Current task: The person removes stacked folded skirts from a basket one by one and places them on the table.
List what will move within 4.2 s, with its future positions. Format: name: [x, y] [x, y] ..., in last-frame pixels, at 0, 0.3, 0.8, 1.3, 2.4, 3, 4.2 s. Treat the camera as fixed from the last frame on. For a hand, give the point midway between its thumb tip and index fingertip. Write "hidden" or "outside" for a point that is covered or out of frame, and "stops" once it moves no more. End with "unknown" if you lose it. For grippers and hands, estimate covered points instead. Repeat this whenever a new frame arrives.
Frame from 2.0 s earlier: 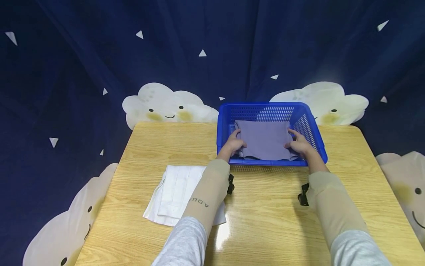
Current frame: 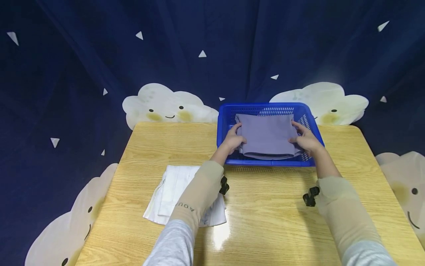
folded purple skirt: [267, 135] [268, 134] [268, 132] [269, 132] [271, 137] [272, 143] [273, 156]
left hand: [245, 132] [245, 131] [246, 130] [245, 130] [245, 135] [246, 142] [246, 155]
right hand: [292, 130] [293, 129] [295, 127] [296, 126] [299, 131] [300, 137] [302, 152]

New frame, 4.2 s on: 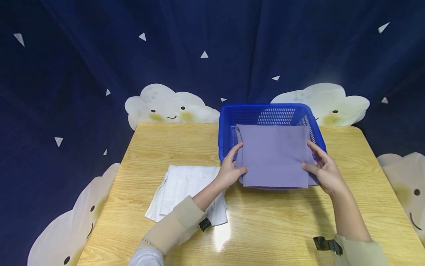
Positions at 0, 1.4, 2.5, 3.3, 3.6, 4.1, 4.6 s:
folded purple skirt: [274, 157] [274, 171] [275, 183] [275, 193] [274, 197] [273, 201] [271, 202]
left hand: [247, 155] [245, 171] [247, 183] [246, 194] [246, 198] [246, 203] [245, 204]
right hand: [304, 152] [305, 168] [307, 183] [308, 194] [307, 197] [306, 202] [302, 201]

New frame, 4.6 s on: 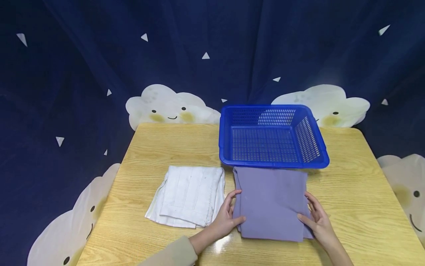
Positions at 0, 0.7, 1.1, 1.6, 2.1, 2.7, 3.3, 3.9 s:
right hand: [302, 202] [298, 199] [296, 199] stops

